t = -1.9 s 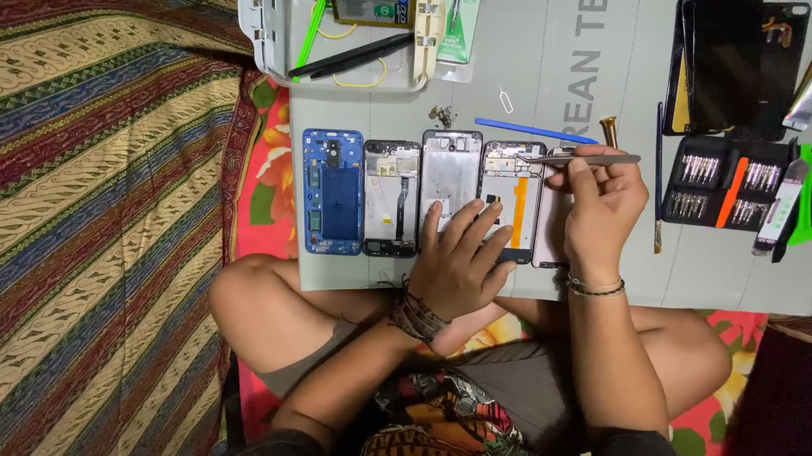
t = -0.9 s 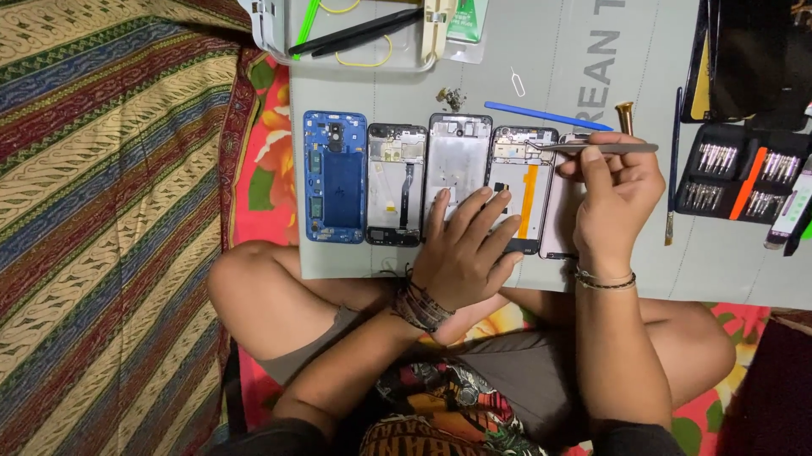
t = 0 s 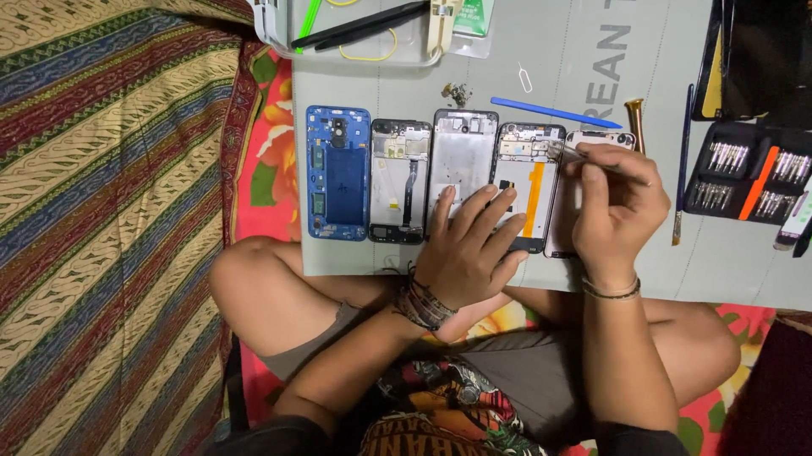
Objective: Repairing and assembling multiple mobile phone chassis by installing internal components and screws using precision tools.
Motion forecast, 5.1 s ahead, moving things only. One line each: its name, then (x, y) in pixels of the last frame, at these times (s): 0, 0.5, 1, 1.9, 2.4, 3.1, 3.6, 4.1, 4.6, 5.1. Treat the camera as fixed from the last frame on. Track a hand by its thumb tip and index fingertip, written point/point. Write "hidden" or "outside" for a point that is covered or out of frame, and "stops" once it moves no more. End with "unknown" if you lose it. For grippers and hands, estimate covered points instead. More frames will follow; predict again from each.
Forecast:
curved metal tweezers: (599, 163) (558, 163) (550, 164) (618, 161) (623, 191) (592, 217) (611, 187) (622, 164) (616, 148) (591, 144)
left hand: (524, 249)/(521, 214) (524, 248)/(522, 214) (524, 249)/(520, 215) (522, 251)/(521, 217) (526, 229)/(527, 201) (522, 236)/(523, 235) (521, 240)/(524, 209) (527, 241)/(529, 206) (523, 237)/(523, 207) (524, 239)/(522, 209)
right hand: (592, 167)/(602, 159) (557, 186)/(551, 176) (555, 189)/(546, 173) (608, 166)/(620, 157) (630, 196)/(634, 181) (592, 224)/(596, 210) (608, 193)/(618, 183) (615, 163)/(618, 159) (607, 146)/(611, 145) (581, 137)/(581, 135)

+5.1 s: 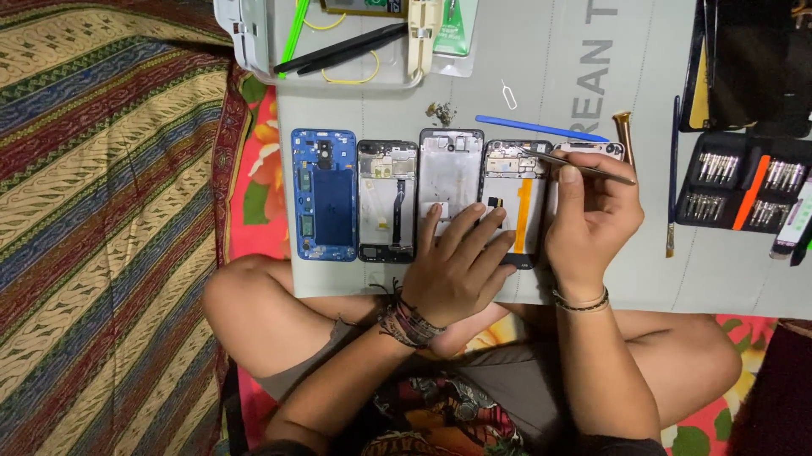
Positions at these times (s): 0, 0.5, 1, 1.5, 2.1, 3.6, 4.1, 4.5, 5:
curved metal tweezers: (581, 167) (562, 162) (553, 162) (551, 165) (551, 167) (544, 169) (548, 173) (593, 182) (569, 183)
right hand: (571, 160)/(572, 158) (552, 158)/(554, 154) (548, 161)/(551, 155) (543, 162)/(546, 156) (544, 164)/(547, 158) (540, 165)/(540, 161) (543, 167)/(545, 163) (582, 175)/(586, 174) (560, 180)/(565, 176)

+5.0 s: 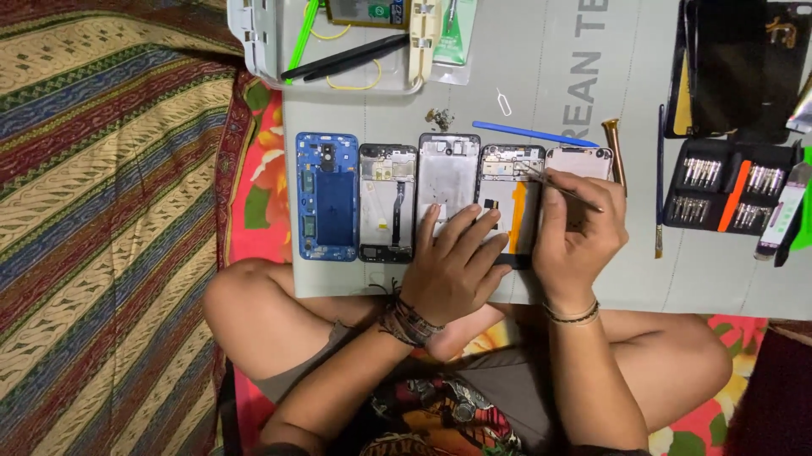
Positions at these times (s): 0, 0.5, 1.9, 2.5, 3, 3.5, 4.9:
curved metal tweezers: (561, 186) (550, 185) (626, 217) (615, 250) (607, 243) (617, 243) (610, 237)
left hand: (513, 261)/(509, 231) (513, 260)/(506, 232) (512, 262)/(510, 234) (544, 250)/(541, 224) (543, 246)/(542, 228) (516, 241)/(518, 232) (545, 257)/(537, 245)
right hand: (552, 183)/(557, 180) (538, 178)/(541, 174) (616, 217)/(629, 211) (612, 240)/(613, 241) (600, 232)/(598, 237) (615, 233)/(611, 237) (610, 226)/(604, 231)

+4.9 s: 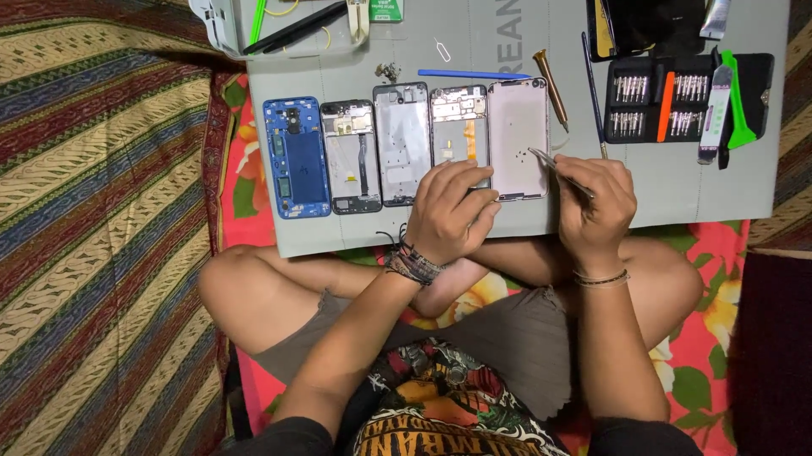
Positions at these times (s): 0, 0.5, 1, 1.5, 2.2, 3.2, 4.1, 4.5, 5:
curved metal tweezers: (561, 174) (565, 171) (572, 138) (531, 88) (529, 95) (523, 100) (492, 109) stops
right hand: (559, 164)/(554, 169) (566, 163)/(560, 167) (570, 141)/(576, 137) (528, 90)/(525, 81) (528, 96)/(526, 88) (516, 103)/(514, 95) (493, 106)/(484, 104) stops

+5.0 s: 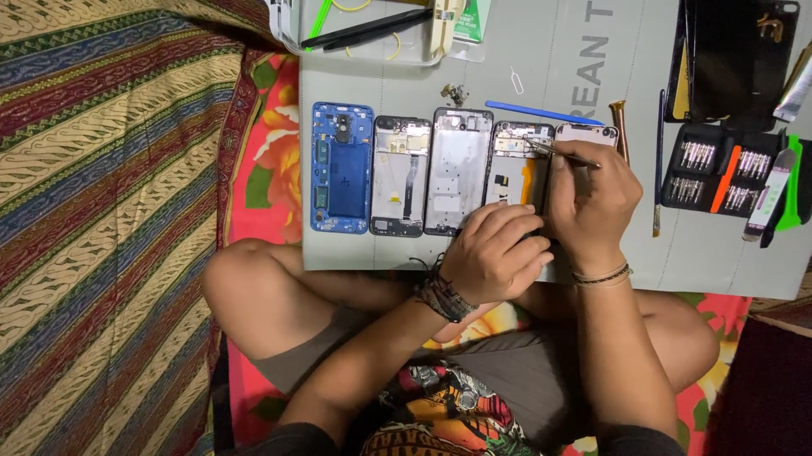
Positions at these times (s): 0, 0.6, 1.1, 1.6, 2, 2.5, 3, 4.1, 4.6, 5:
curved metal tweezers: (565, 156) (565, 167) (556, 172) (556, 173) (553, 172) (561, 173) (506, 209) (520, 204) (530, 200) (528, 199)
left hand: (554, 251)/(546, 240) (551, 251)/(546, 241) (552, 250)/(544, 240) (551, 248)/(545, 240) (551, 246)/(544, 240) (554, 266)/(547, 257) (511, 286)/(503, 272) (429, 255)/(431, 235) (435, 226)/(428, 228) (462, 199)/(452, 199)
right hand: (568, 150)/(558, 148) (564, 152)/(553, 155) (554, 161)/(546, 163) (553, 161)/(543, 163) (551, 162)/(541, 164) (557, 165)/(552, 166) (507, 202)/(497, 203) (516, 197)/(511, 197) (528, 194)/(522, 192) (523, 194)/(518, 192)

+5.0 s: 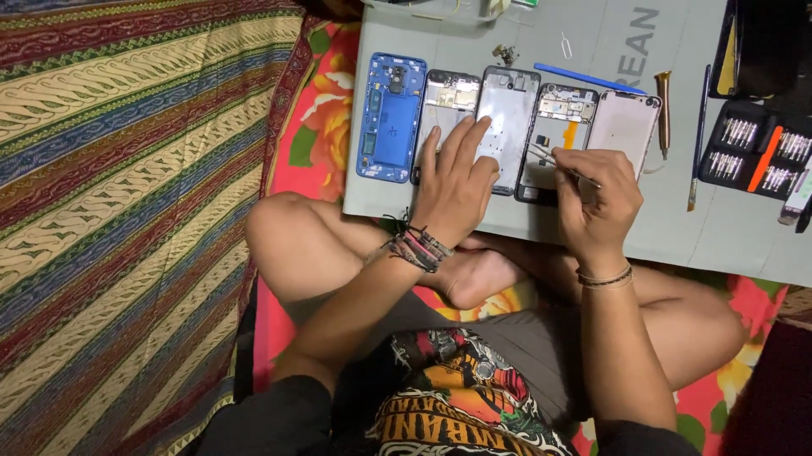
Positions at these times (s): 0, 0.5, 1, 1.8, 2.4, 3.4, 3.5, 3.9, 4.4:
curved metal tweezers: (565, 166) (531, 162) (518, 160) (514, 162) (583, 168) (587, 184) (590, 184) stops
left hand: (499, 166)/(489, 167) (478, 176)/(475, 171) (474, 182)/(473, 178) (474, 181)/(471, 177) (495, 181)/(493, 167) (524, 188)/(529, 170) (525, 191)/(529, 171) (536, 193)/(540, 183) (533, 197)/(535, 196)
right hand: (560, 162)/(555, 158) (537, 157)/(526, 157) (530, 163)/(517, 165) (526, 170)/(514, 165) (584, 173)/(586, 165) (594, 188)/(596, 179) (597, 188)/(598, 178) (601, 189)/(601, 181) (598, 194)/(597, 185)

